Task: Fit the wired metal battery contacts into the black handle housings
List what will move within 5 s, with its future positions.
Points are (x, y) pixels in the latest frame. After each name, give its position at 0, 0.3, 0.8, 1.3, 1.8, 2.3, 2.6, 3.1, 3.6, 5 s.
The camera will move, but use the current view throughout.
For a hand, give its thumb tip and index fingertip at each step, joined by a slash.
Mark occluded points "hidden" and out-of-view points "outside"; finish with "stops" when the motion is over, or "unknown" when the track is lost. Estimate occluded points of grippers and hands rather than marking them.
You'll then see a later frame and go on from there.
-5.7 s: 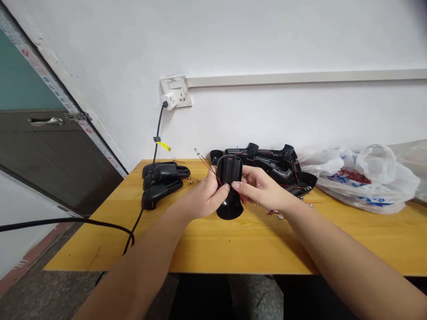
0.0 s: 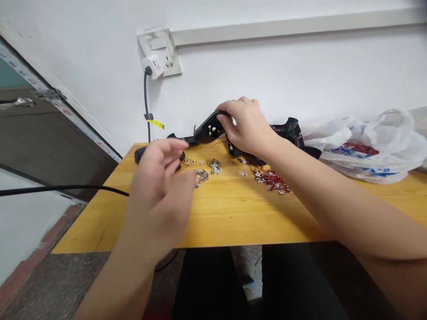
black handle housing: (212, 127) (195, 133) (179, 139) (195, 150) (205, 159) (215, 170) (219, 174) (218, 175) (219, 174) (210, 170)
left hand: (198, 162)/(192, 137) (212, 124)/(207, 126) (188, 130)/(187, 132) (204, 140)/(206, 145) (214, 144)/(215, 147) (229, 162)/(226, 161) (233, 168)/(229, 166) (230, 163)/(228, 167) (219, 147)/(212, 163) (208, 146)/(204, 157)
right hand: (222, 117)/(216, 117) (223, 116)/(218, 122) (202, 162)/(199, 163) (202, 158)/(204, 162) (213, 146)/(214, 152) (226, 153)/(224, 151) (225, 153)/(220, 154) (225, 157)/(217, 155) (224, 150)/(223, 150) (237, 151)/(237, 151)

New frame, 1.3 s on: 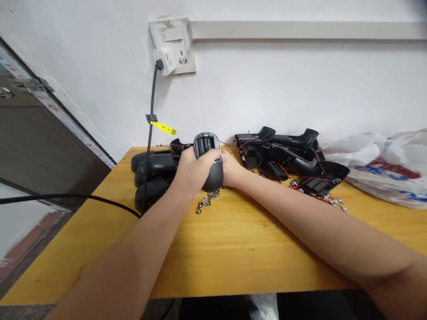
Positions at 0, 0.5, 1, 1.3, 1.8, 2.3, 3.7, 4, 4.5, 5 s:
black handle housing: (209, 162) (222, 174) (232, 187) (238, 193) (239, 195) (240, 194) (230, 189) (227, 185) (223, 179) (227, 187)
left hand: (222, 150)/(221, 156) (236, 157)/(233, 160) (250, 178)/(244, 176) (256, 186)/(249, 183) (255, 180)/(249, 185) (239, 161)/(229, 179) (228, 158)/(222, 172) unknown
right hand: (210, 169)/(212, 174) (226, 156)/(228, 164) (248, 168)/(244, 166) (247, 168)/(240, 168) (249, 174)/(238, 169) (249, 164)/(244, 164) (258, 166)/(256, 165) (259, 177)/(259, 178) (273, 181)/(287, 189) (276, 192)/(283, 196)

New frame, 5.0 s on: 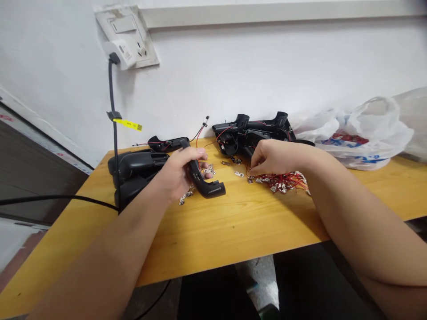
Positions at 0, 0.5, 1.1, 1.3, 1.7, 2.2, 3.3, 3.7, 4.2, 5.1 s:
black handle housing: (200, 176) (204, 183) (203, 181) (204, 178) (198, 166) (199, 171) (206, 157) (210, 169) (214, 171) (215, 176)
metal battery contact with red wire: (250, 179) (222, 164) (211, 170) (213, 171) (215, 166) (214, 169) (218, 156) (222, 147) (217, 160) (217, 164)
left hand: (202, 150)/(199, 156) (214, 157)/(213, 162) (216, 166)/(209, 161) (215, 166)/(208, 158) (226, 186)/(197, 153) (230, 198)/(199, 157) (218, 153)/(210, 158) (216, 158)/(210, 159) (218, 161)/(213, 165) (216, 167)/(211, 169)
right hand: (251, 175)/(258, 177) (227, 168)/(228, 174) (209, 174)/(216, 178) (212, 174)/(223, 185) (216, 171)/(231, 181) (217, 170)/(234, 185) (216, 154)/(222, 168) (230, 134)/(228, 153) (215, 159)/(226, 173) (214, 166)/(234, 179)

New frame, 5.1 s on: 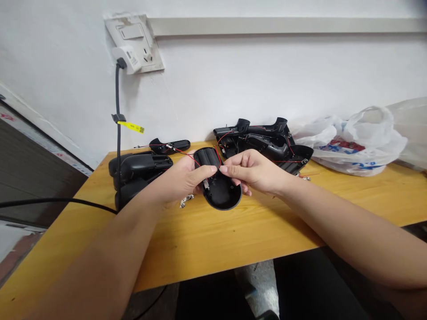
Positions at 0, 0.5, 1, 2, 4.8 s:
metal battery contact with red wire: (220, 167) (218, 169) (216, 172) (218, 186) hidden
left hand: (219, 169)/(213, 172) (219, 172)/(214, 174) (217, 171)/(208, 163) (216, 182)/(210, 161) (236, 200)/(233, 181)
right hand: (217, 169)/(236, 182) (217, 173)/(237, 185) (217, 177)/(232, 186) (215, 188)/(229, 181) (308, 165)/(306, 164)

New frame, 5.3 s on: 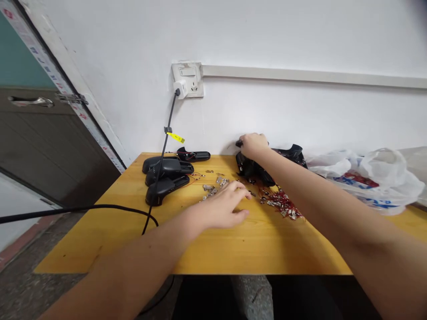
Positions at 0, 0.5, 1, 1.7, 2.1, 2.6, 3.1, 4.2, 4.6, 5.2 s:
black handle housing: (246, 144) (252, 158) (232, 184) (231, 190) (234, 192) (242, 194) (251, 195) (252, 205) stops
small metal battery contact plate: hidden hidden hidden hidden (252, 169) (246, 170) (243, 171) (247, 180) stops
left hand: (248, 211)/(253, 200) (236, 174)/(226, 161) (232, 178)/(229, 172) (229, 182)/(224, 176) (233, 183)/(226, 178) (243, 189)/(241, 179) (251, 191)/(246, 176) (245, 179)/(248, 182) (240, 181)/(245, 184) (241, 180)/(245, 180)
right hand: (244, 145)/(243, 143) (250, 149)/(249, 151) (259, 191)/(262, 196) (251, 189)/(248, 193) (250, 168)/(253, 175) (248, 174)/(245, 169) (246, 174)/(242, 176) (251, 183)/(247, 178) (250, 181)/(244, 179) (247, 185)/(248, 183)

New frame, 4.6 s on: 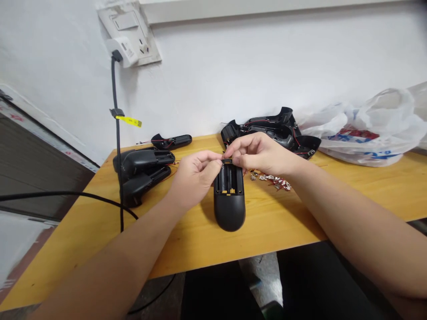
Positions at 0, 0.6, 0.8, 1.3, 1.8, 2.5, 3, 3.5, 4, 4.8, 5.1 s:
black handle housing: (229, 193) (226, 191) (226, 188) (217, 159) (203, 167) (203, 167) (202, 164) (207, 161) (206, 161) (212, 152) (212, 153)
metal battery contact with red wire: hidden hidden hidden hidden hidden (217, 161) (219, 158) (217, 162) (217, 164) (221, 154) (227, 144)
left hand: (220, 163)/(226, 166) (221, 162)/(226, 161) (219, 159)/(222, 157) (233, 178)/(215, 145) (201, 163)/(211, 146) (222, 156)/(214, 160) (219, 152)/(209, 157) (234, 172)/(221, 145) (234, 180)/(224, 147) (226, 161)/(219, 143) (220, 150)/(215, 144)
right hand: (230, 161)/(224, 160) (227, 167)/(228, 164) (225, 162)/(223, 159) (231, 134)/(234, 128) unknown

